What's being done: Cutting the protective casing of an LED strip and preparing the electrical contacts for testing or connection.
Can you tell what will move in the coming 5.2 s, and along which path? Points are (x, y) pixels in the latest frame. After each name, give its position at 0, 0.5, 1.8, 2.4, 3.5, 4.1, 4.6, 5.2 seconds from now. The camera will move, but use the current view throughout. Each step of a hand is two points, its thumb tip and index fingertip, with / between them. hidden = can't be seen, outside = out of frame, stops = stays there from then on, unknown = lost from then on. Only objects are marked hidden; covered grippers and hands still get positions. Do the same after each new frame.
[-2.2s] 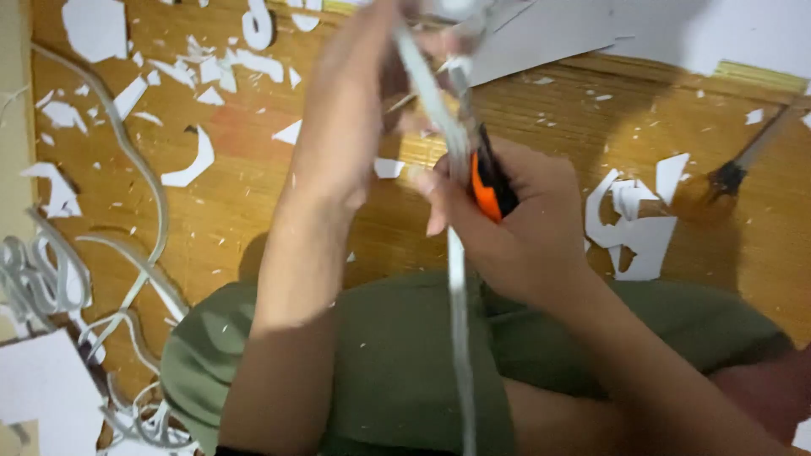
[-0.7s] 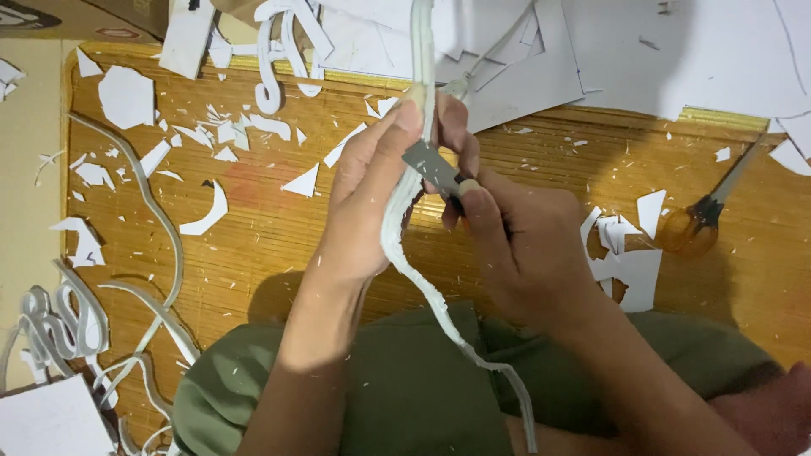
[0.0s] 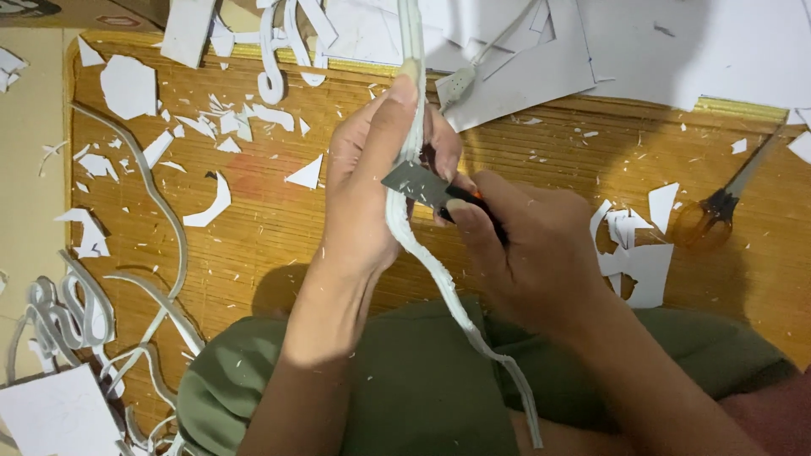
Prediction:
white LED strip: (398, 222) (385, 216) (377, 193) (365, 204) (341, 215) (375, 201) (404, 177) (415, 180)
orange and black utility knife: (466, 201) (461, 195) (440, 221) (455, 221) (423, 257) (462, 212) (464, 178) (461, 165)
left hand: (396, 90)/(439, 150) (407, 84)/(449, 139) (404, 91)/(429, 136) (391, 92)/(373, 141) (339, 107)/(344, 126) (352, 84)/(378, 104) (360, 67)/(404, 101) (417, 84)/(433, 128)
right hand: (460, 208)/(459, 205) (458, 201)/(451, 201) (430, 234)/(454, 228) (445, 219)/(465, 235) (408, 261)/(453, 269) (401, 243)/(401, 215) (412, 203)/(433, 217) (426, 197)/(421, 192)

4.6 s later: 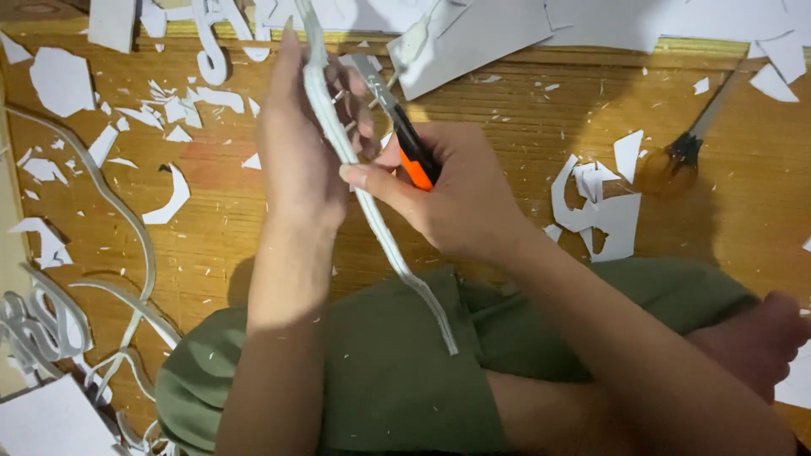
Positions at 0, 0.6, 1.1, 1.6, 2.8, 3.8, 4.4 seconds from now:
white LED strip: (347, 155) (361, 158) (354, 143) (362, 170) (431, 165) (410, 174) (324, 149)
orange and black utility knife: (411, 149) (410, 137) (406, 145) (412, 148) (479, 78) (478, 56) (436, 89)
left hand: (281, 39)/(338, 73) (344, 51)/(370, 99) (313, 45)/(377, 61) (339, 68)/(370, 47) (403, 81)/(458, 127) (401, 95)/(437, 125) (386, 97)/(394, 127)
right hand: (360, 181)/(384, 193) (377, 174)/(373, 169) (370, 183)/(379, 181) (369, 189)/(375, 187) (431, 49)/(424, 97) (425, 88)/(440, 65) (440, 115)/(431, 101)

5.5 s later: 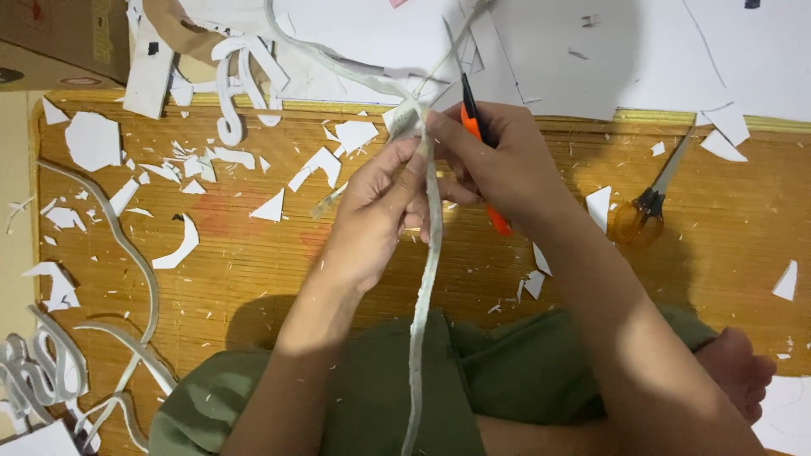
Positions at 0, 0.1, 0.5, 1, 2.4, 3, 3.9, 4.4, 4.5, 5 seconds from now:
white LED strip: (433, 234) (432, 234) (359, 231) (370, 244) (429, 222) (326, 257) (316, 273) (314, 275) (314, 276) (324, 273)
orange and black utility knife: (474, 133) (473, 133) (444, 154) (432, 161) (453, 155) (398, 210) (402, 213) (406, 226) (403, 233) (411, 203)
left hand: (415, 161)/(437, 150) (406, 160)/(432, 156) (352, 135)/(383, 144) (366, 150)/(379, 172) (352, 135)/(409, 136) (291, 121)/(323, 156) (312, 132)/(337, 183) (313, 129)/(337, 186) (315, 128)/(338, 185) (308, 127)/(333, 181)
right hand: (430, 121)/(431, 138) (434, 116)/(431, 137) (448, 108)/(422, 179) (431, 126)/(452, 196) (407, 168)/(403, 173) (404, 198)/(419, 242) (387, 211)/(419, 236) (389, 230)/(409, 234) (382, 241)/(404, 239) (389, 206)/(405, 213)

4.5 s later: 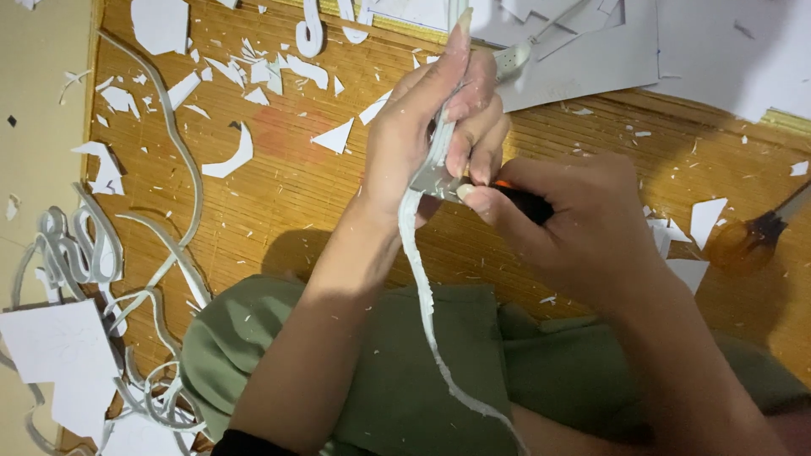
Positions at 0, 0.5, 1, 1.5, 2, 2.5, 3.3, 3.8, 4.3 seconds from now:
white LED strip: (407, 225) (419, 225) (424, 224) (429, 224) (426, 225) (432, 223) (420, 219) (424, 216) (412, 218)
orange and black utility knife: (501, 194) (519, 160) (504, 176) (513, 154) (506, 174) (512, 162) (508, 164) (517, 153) (513, 158)
left hand: (451, 39)/(459, 121) (443, 35)/(453, 114) (442, 28)/(461, 117) (432, 24)/(457, 108) (447, 30)/(465, 117) (432, 20)/(457, 109) (426, 24)/(469, 106) (425, 29)/(485, 98) (434, 38)/(494, 99)
right hand: (477, 199)/(497, 201) (494, 159)/(505, 171) (483, 173)/(506, 197) (489, 156)/(511, 172) (481, 174)/(499, 184) (490, 161)/(498, 171) (488, 158)/(511, 199) (495, 149)/(494, 166) (495, 156)/(506, 181)

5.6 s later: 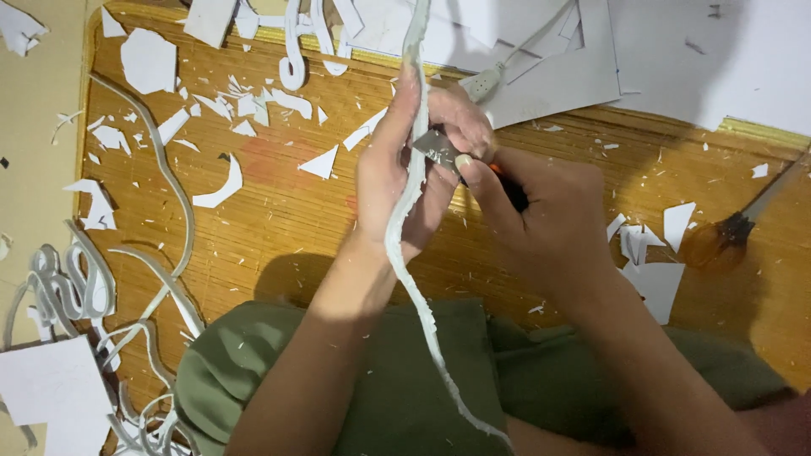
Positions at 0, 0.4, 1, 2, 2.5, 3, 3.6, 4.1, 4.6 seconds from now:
white LED strip: (393, 234) (396, 235) (398, 236) (406, 235) (415, 233) (416, 230) (404, 227) (398, 229) (392, 227)
orange and black utility knife: (488, 174) (485, 181) (487, 177) (481, 183) (486, 177) (478, 180) (469, 191) (473, 190) (468, 194)
left hand: (404, 77)/(466, 139) (407, 75)/(460, 150) (406, 76)/(471, 135) (409, 74)/(469, 142) (409, 77)/(469, 137) (391, 69)/(462, 107) (375, 67)/(445, 110) (386, 67)/(416, 127) (381, 69)/(409, 136)
right hand: (472, 171)/(474, 176) (466, 178)/(475, 190) (470, 175)/(470, 167) (463, 182)/(466, 174) (464, 171)/(462, 168) (460, 178)/(462, 178) (457, 197)/(464, 223) (459, 188)/(486, 200) (451, 197)/(470, 200)

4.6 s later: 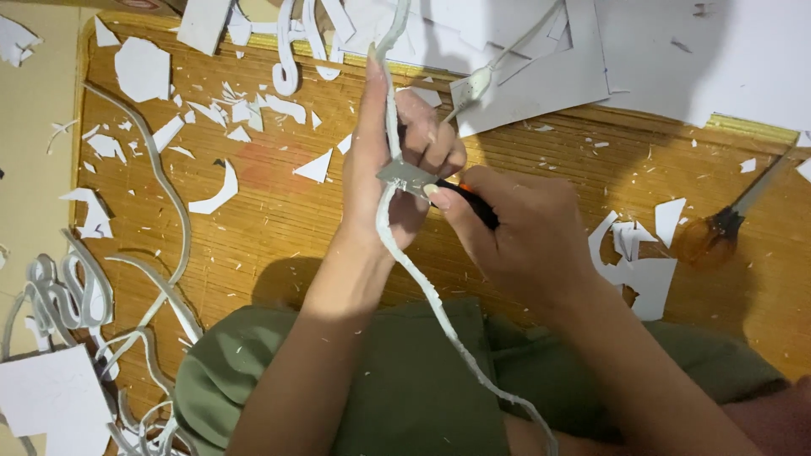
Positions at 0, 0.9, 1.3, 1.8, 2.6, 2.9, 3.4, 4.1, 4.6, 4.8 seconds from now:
white LED strip: (383, 228) (398, 230) (398, 231) (410, 225) (421, 219) (424, 219) (418, 220) (416, 198) (463, 151) (466, 130)
orange and black utility knife: (459, 194) (462, 200) (458, 197) (469, 183) (470, 189) (469, 191) (458, 225) (518, 201) (555, 146) (556, 141)
left hand: (368, 70)/(398, 137) (381, 69)/(429, 150) (376, 70)/(424, 151) (377, 73)/(427, 137) (382, 71)/(440, 139) (383, 72)/(443, 134) (375, 69)/(423, 133) (335, 60)/(396, 118) (350, 67)/(440, 124) (381, 67)/(458, 103)
right hand: (442, 197)/(461, 199) (449, 201)/(461, 201) (442, 200)/(461, 205) (454, 183)/(478, 193) (460, 181)/(474, 223) (454, 193)/(467, 222) (416, 285)/(459, 268) (478, 235)/(536, 254) (543, 191)/(539, 185) (527, 182)/(540, 169)

